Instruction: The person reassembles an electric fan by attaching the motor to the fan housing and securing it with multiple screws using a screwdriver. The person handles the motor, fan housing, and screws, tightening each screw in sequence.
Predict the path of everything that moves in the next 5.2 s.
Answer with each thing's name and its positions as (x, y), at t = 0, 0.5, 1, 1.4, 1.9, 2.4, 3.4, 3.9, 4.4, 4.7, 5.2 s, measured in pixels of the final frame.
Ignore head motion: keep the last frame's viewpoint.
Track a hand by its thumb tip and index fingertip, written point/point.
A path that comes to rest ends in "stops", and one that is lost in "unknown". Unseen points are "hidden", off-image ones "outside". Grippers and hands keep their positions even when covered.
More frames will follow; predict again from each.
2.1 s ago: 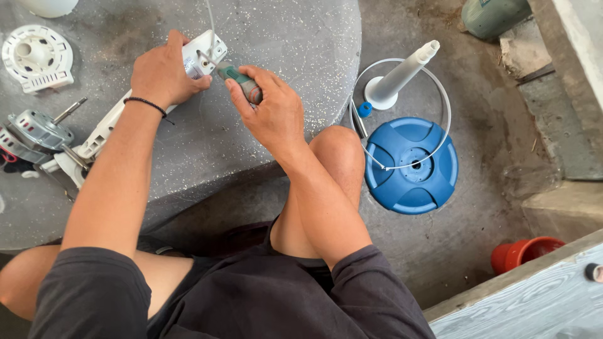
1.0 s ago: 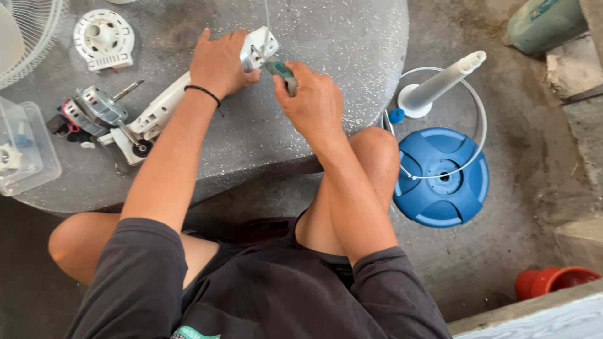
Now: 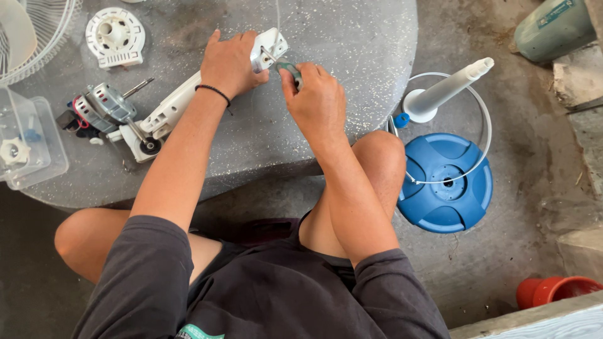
right hand: (283, 70)/(297, 72) (277, 85)/(289, 75) (279, 78)/(294, 69) (280, 80)/(296, 70) (286, 81)/(293, 72) (284, 75)/(300, 74) (281, 75)/(294, 55) (289, 74)/(308, 58) (287, 72)/(310, 58) (291, 83)/(304, 61) (301, 82)/(313, 67)

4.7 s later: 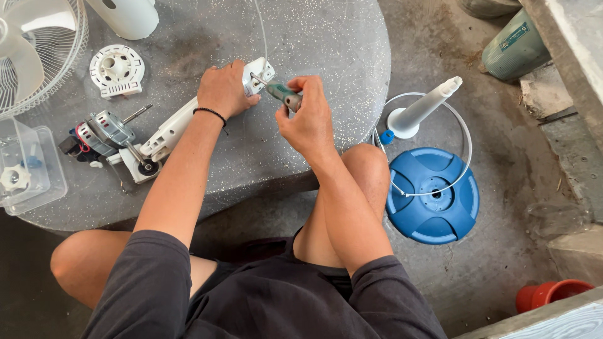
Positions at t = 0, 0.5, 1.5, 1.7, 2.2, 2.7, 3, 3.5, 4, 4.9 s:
green-handled screwdriver: (277, 90) (283, 91) (286, 91) (292, 89) (286, 97) (290, 96) (288, 96) (280, 97) (282, 90) (275, 88)
long white fan neck housing: (202, 110) (200, 110) (211, 107) (211, 107) (211, 107) (211, 107) (211, 107) (193, 107) (197, 99) (193, 101)
small metal screw: hidden hidden (228, 75) (148, 113) outside hidden hidden hidden hidden hidden
left hand: (256, 101)/(240, 74) (257, 100)/(239, 72) (225, 80)/(221, 78) (141, 89)/(142, 88) outside outside (189, 100)/(178, 82) (241, 103)/(231, 72) (245, 94)/(235, 64) (249, 91)/(236, 57)
right hand: (282, 104)/(293, 85) (291, 103)/(301, 89) (304, 101)/(316, 86) (308, 100)/(320, 86) (300, 107)/(314, 95) (302, 108)/(316, 94) (296, 106)/(306, 89) (277, 104)/(287, 92) (276, 96)/(287, 83) (268, 87)/(282, 89)

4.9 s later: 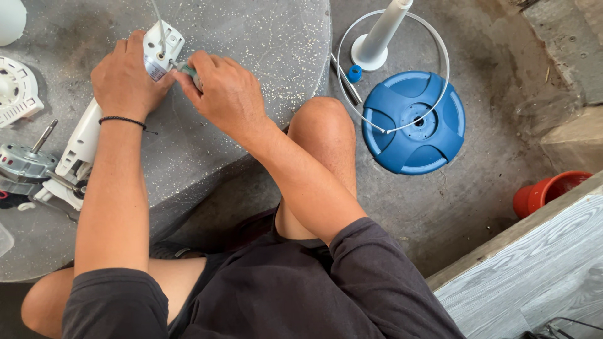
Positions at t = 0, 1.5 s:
right hand: (176, 72)/(198, 69) (180, 67)/(201, 55)

